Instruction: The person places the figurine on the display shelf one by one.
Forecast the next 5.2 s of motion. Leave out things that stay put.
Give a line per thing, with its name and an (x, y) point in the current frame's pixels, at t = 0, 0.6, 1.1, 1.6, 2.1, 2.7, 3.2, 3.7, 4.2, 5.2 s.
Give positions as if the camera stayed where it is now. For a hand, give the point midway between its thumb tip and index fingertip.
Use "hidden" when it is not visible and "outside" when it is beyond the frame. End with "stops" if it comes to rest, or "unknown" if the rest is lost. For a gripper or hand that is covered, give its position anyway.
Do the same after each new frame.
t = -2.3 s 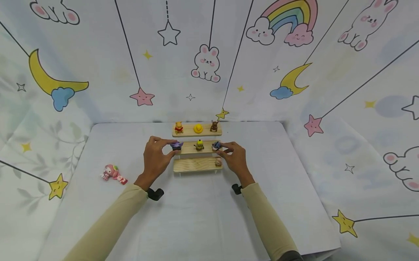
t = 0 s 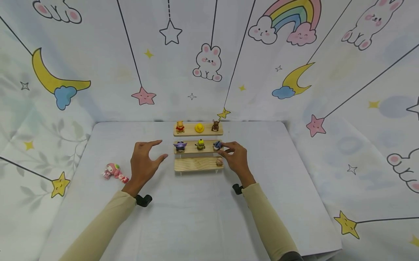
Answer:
pink figurine with green and white hat: (112, 170) (112, 170) (112, 170) (112, 170) (112, 170) (112, 170) (112, 170) (113, 171) (113, 171) (125, 157)
left hand: (165, 148) (149, 151) (138, 154) (129, 157) (116, 161) (106, 166) (107, 167) (111, 170) (113, 171) (127, 157)

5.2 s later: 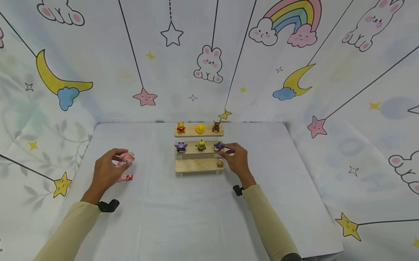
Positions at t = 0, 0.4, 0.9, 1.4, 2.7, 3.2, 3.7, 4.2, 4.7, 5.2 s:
pink figurine with green and white hat: (126, 157) (134, 153) (142, 153) (150, 154) (181, 160) (190, 162) (196, 163) (201, 162) stops
left hand: (128, 158) (135, 154) (145, 153) (152, 153) (185, 160) (193, 163) (200, 164) (204, 163) stops

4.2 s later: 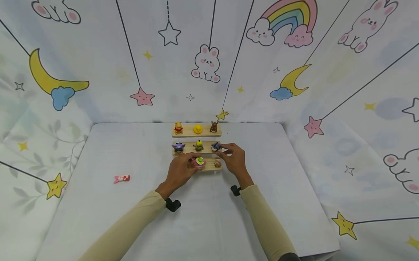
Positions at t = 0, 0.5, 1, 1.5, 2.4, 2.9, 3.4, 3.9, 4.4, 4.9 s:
left hand: (202, 163) (202, 163) (202, 163) (200, 163) (175, 166) (160, 168) (144, 171) (128, 174) (119, 175) (121, 176)

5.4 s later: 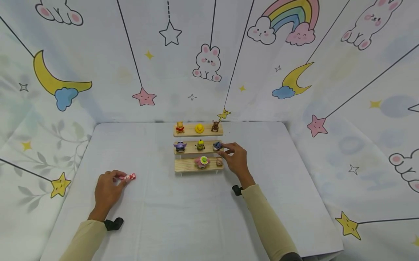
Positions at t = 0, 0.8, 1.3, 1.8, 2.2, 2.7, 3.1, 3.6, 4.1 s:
small pink and red figurine: (129, 178) (135, 168) (141, 164) (147, 161) (151, 161) (170, 161) (177, 162) stops
left hand: (126, 179) (135, 168) (145, 163) (151, 161) (155, 160) (173, 160) (181, 162) stops

